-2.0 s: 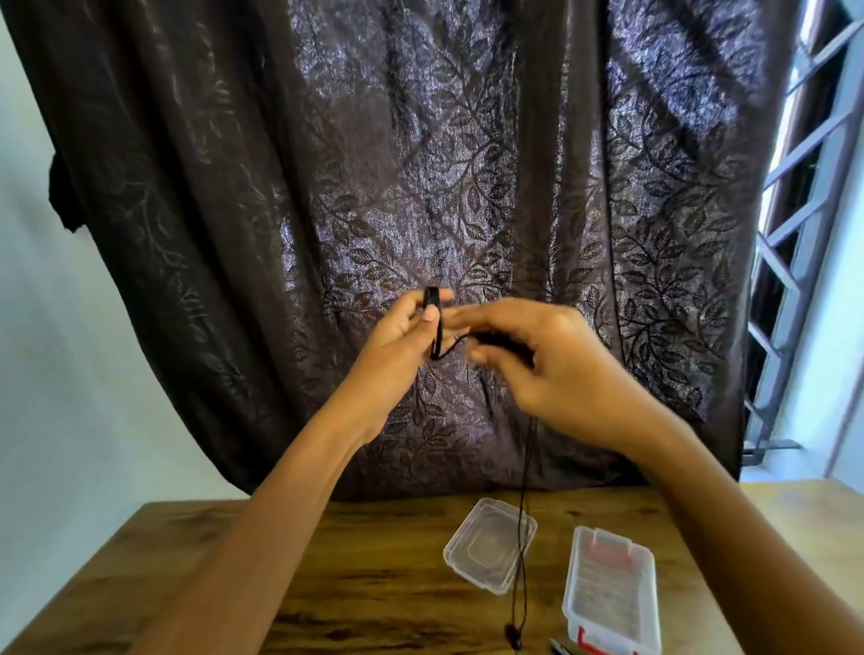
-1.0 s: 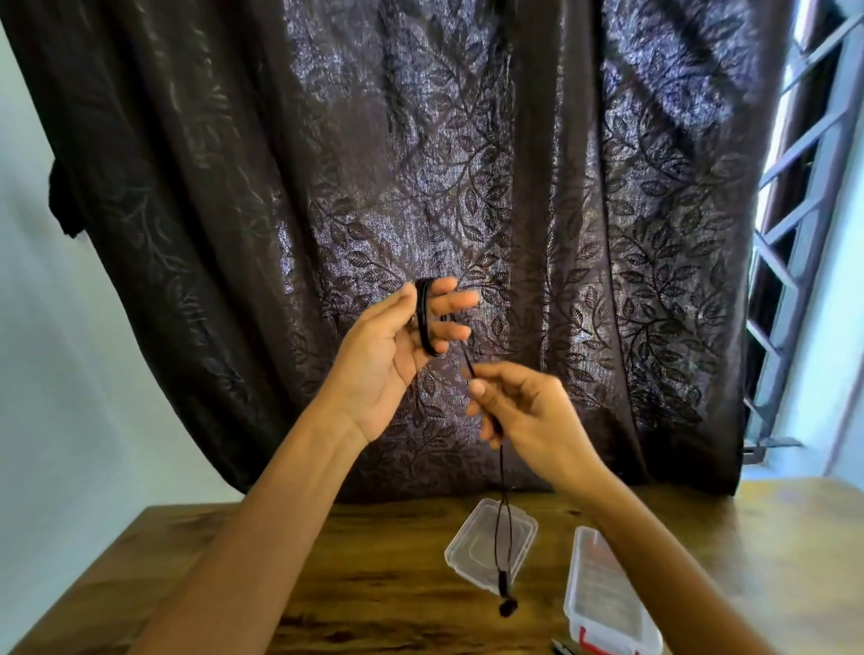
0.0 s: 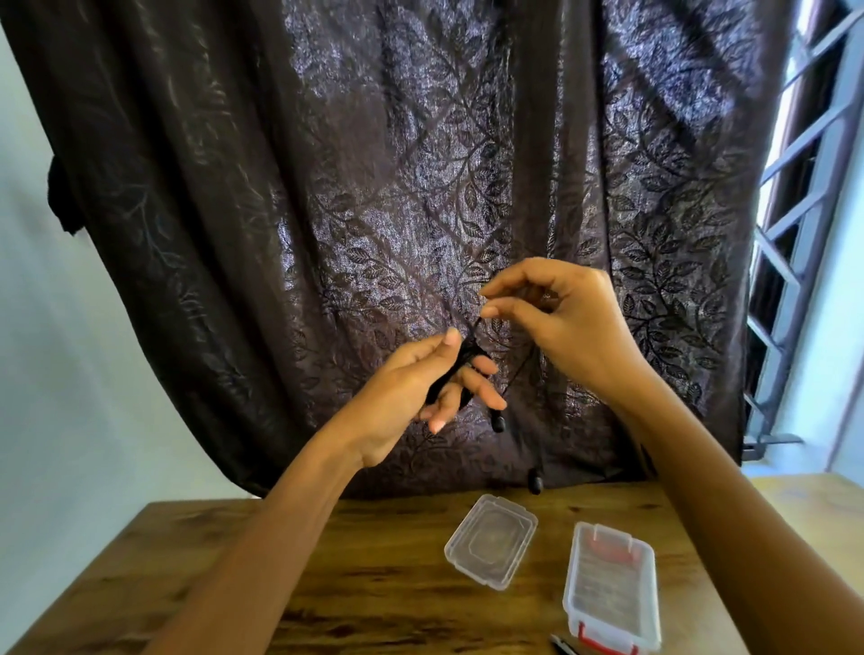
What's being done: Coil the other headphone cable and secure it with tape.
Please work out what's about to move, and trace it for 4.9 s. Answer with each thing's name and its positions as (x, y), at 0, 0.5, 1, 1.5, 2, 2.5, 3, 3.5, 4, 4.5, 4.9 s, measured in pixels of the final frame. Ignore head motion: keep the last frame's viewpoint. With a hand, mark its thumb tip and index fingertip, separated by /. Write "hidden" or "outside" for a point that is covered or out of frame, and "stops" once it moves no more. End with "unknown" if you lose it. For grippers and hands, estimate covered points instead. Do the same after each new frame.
black wired earphones: (456, 367) (425, 338) (409, 323) (434, 336) (460, 383) (441, 392) (397, 516) outside outside stops
left hand: (460, 329)/(492, 370) (409, 295)/(451, 321) (400, 301)/(432, 285) (439, 334)/(457, 317) (459, 346)/(503, 397) (433, 352)/(463, 379) (386, 469)/(410, 489) outside outside outside outside
right hand: (479, 301)/(481, 292) (480, 369)/(468, 352) (462, 406)/(440, 422) (451, 410)/(452, 417) (458, 348)/(463, 343) (463, 376)/(450, 370) (410, 503)/(399, 486) outside outside outside outside

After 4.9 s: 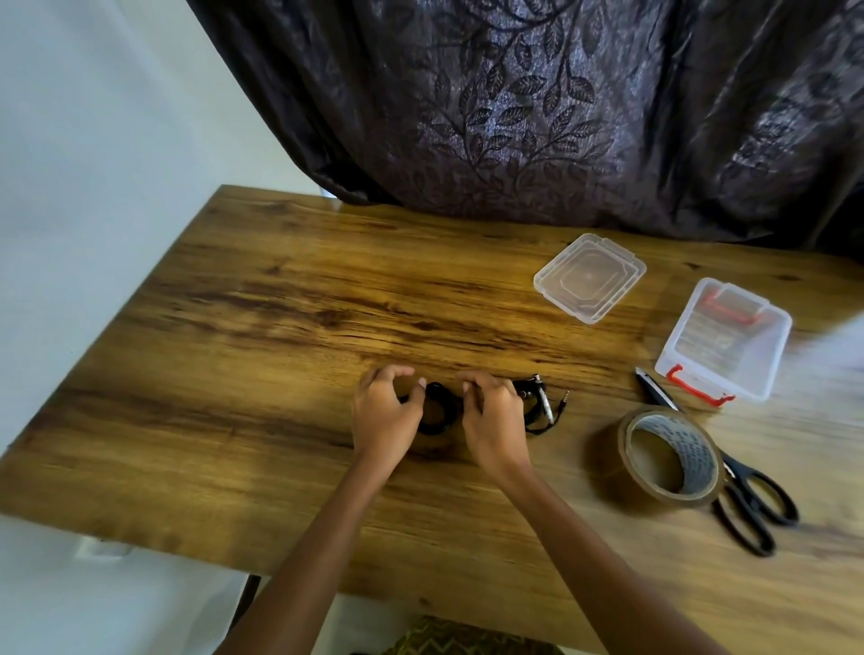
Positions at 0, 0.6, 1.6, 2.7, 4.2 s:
black wired earphones: (436, 408) (488, 419) stops
roll of brown packing tape: (664, 461) (664, 461) (705, 418) (725, 374) (714, 400)
left hand: (423, 377)/(413, 368) (544, 338)/(540, 328) (677, 373)/(659, 379) (734, 378)/(777, 353) (721, 327)/(736, 333)
right hand: (468, 382)/(459, 367) (601, 381)/(599, 356) (710, 433)/(709, 408) (774, 351)/(749, 348) (741, 324)/(761, 336)

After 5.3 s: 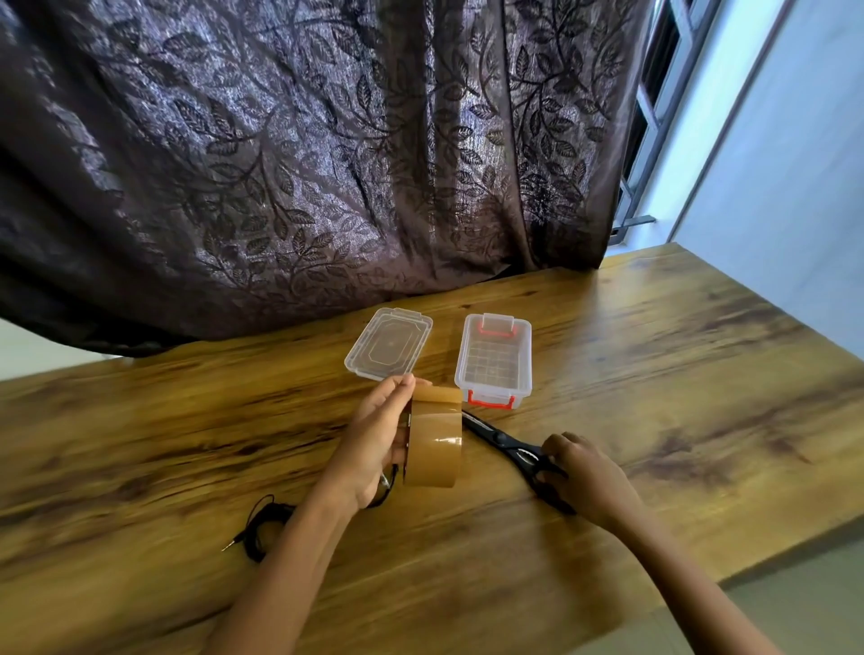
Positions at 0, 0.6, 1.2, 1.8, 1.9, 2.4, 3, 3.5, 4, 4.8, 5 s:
roll of brown packing tape: (433, 442) (420, 428) (410, 416) (375, 367) (367, 355) (357, 351) (373, 363) (363, 362) (366, 363) (337, 356) (344, 368)
black-handled scissors: (520, 454) (514, 453) (502, 399) (488, 358) (484, 349) (471, 332) (458, 323) (448, 318) (444, 325) (477, 355) (488, 397)
left hand: (412, 376)/(437, 383) (416, 380)/(425, 372) (404, 369)/(408, 369) (362, 316)/(368, 316) (351, 302)/(356, 303) (341, 296)/(346, 296) (362, 304)/(370, 303) (355, 303)/(361, 301) (354, 302)/(362, 301) (313, 301)/(328, 298) (317, 304)/(336, 305)
right hand: (541, 466)/(542, 448) (536, 472)/(537, 459) (531, 430)/(517, 409) (512, 430)/(512, 365) (511, 427)/(509, 358) (505, 410)/(496, 322) (505, 388)/(485, 313) (496, 376)/(475, 306) (492, 355)/(471, 314) (504, 408)/(507, 371) (503, 444)/(514, 416)

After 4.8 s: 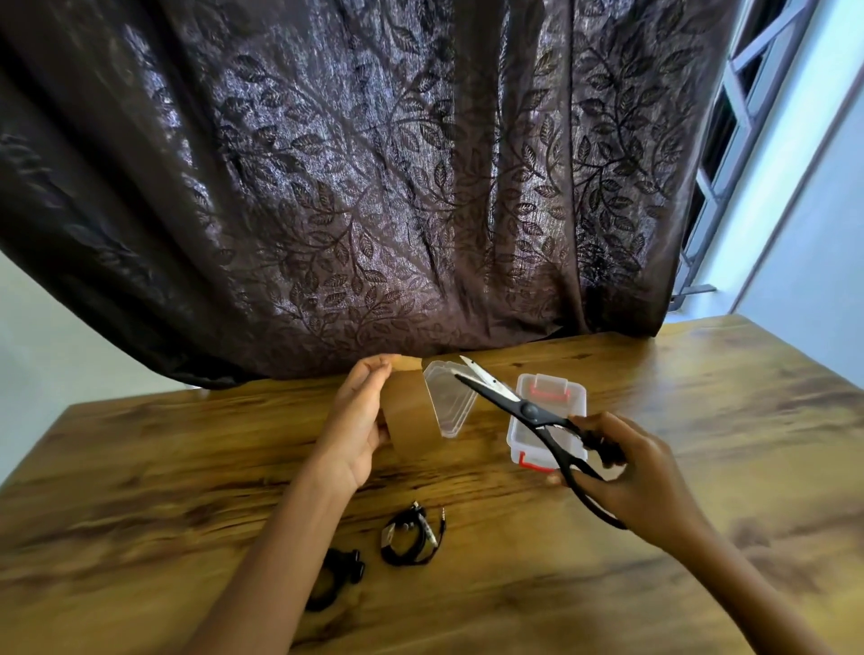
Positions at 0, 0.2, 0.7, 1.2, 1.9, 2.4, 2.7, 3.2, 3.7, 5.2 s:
black wired earphones: (335, 577) (335, 577) (335, 577) (335, 577) (335, 577) (335, 577) (335, 577) (335, 577) (335, 577) (286, 595)
roll of brown packing tape: (409, 409) (414, 421) (436, 460) (450, 477) (471, 490) (483, 512) (491, 524) (502, 531) (498, 540) (498, 540)
black-handled scissors: (541, 420) (546, 462) (553, 514) (551, 510) (555, 522) stops
small strip of brown tape: (404, 362) (408, 367) (438, 411) (455, 437) (484, 450) (556, 447) (562, 469) (554, 474) (470, 480) (336, 525)
left hand: (387, 356)/(402, 354) (391, 359)/(408, 361) (422, 400)/(431, 406) (439, 423)/(451, 420) (473, 446)/(478, 442) (484, 494)/(484, 454) (513, 547)/(521, 471) (532, 577)/(537, 541) (335, 551)/(334, 534) (311, 566)/(300, 542)
right hand: (563, 476)/(568, 438) (558, 514)/(571, 485) (568, 541)/(582, 535) (573, 531)/(569, 513) (496, 454)/(499, 461) (568, 462)/(560, 462) (576, 480)/(574, 490) (570, 480)/(566, 490) (487, 487)/(483, 500) (340, 540)/(340, 543)

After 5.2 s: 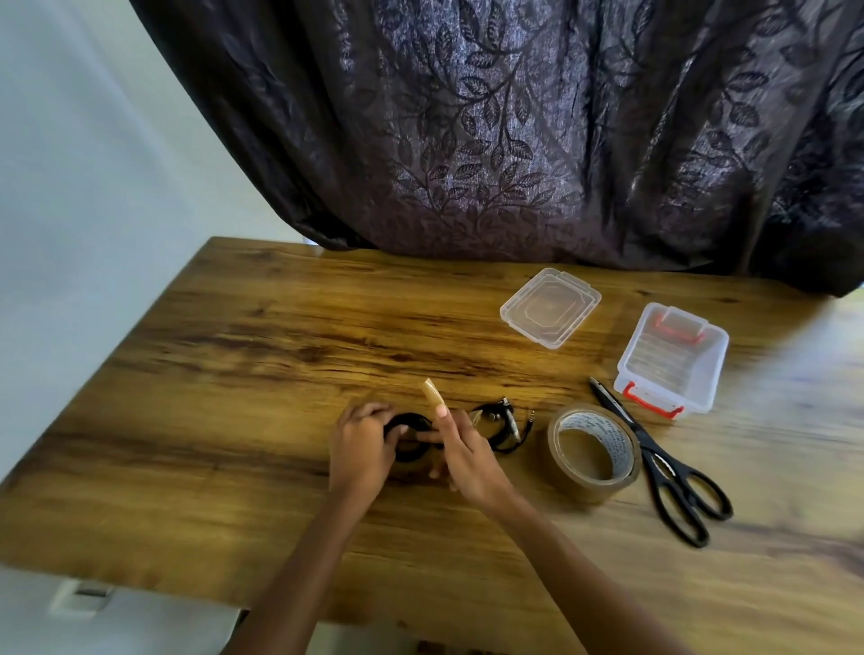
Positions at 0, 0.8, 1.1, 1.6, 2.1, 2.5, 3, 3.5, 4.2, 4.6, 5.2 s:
black wired earphones: (410, 436) (417, 436) (432, 418) (504, 333) (651, 293) (689, 280) (741, 270) (821, 287) outside outside (856, 281)
small strip of brown tape: (433, 394) (442, 393) (459, 381) (528, 303) (571, 270) (571, 277) (588, 267) (601, 284) (616, 270) stops
left hand: (403, 422)/(395, 400) (410, 414)/(411, 396) (433, 398)/(439, 393) (474, 307)/(487, 311) (555, 278)/(569, 280) (565, 270)/(571, 255) (575, 261)/(578, 240) (580, 270)/(583, 273) (609, 274)/(610, 274) (615, 282)/(614, 273) (608, 285)/(605, 279)
right hand: (437, 408)/(432, 411) (444, 405)/(432, 413) (460, 396)/(440, 402) (535, 321)/(529, 327) (564, 292)/(570, 310) (557, 301)/(566, 288) (592, 301)/(600, 268) (620, 313)/(626, 268) (610, 296)/(646, 258) (642, 311)/(645, 257) (648, 313)/(634, 257)

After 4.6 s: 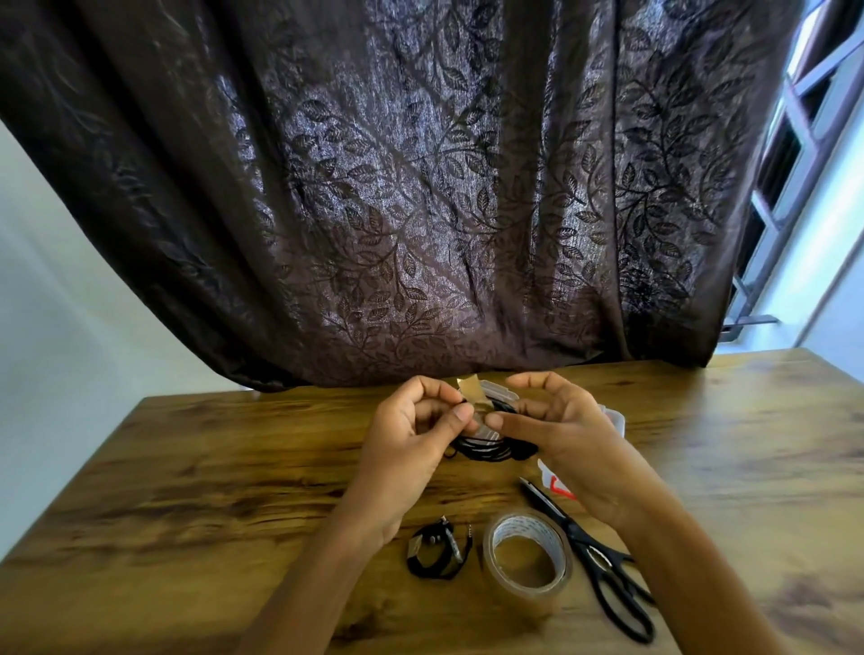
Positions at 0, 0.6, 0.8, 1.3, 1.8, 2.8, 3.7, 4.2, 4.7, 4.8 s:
black wired earphones: (489, 435) (488, 431) (488, 432) (490, 427) (487, 417) (481, 416) (472, 430) (469, 471) (453, 526) (440, 547)
small strip of brown tape: (473, 392) (470, 390) (472, 388) (475, 384) (484, 393) (475, 388) (468, 398) (468, 448) (458, 502) (442, 520)
left hand: (472, 406)/(469, 398) (471, 407)/(467, 402) (472, 404)/(466, 399) (472, 397)/(472, 395) (479, 393)/(477, 374) (464, 389)/(485, 399) (462, 401)/(474, 389) (460, 447)/(457, 427) (447, 497)/(447, 495) (431, 517)/(433, 517)
right hand: (492, 427)/(496, 380) (498, 428)/(489, 381) (487, 423)/(485, 379) (490, 408)/(491, 388) (513, 404)/(483, 380) (475, 406)/(472, 378) (469, 406)/(464, 394) (476, 460)/(478, 442) (465, 508)/(469, 505) (450, 529)/(451, 527)

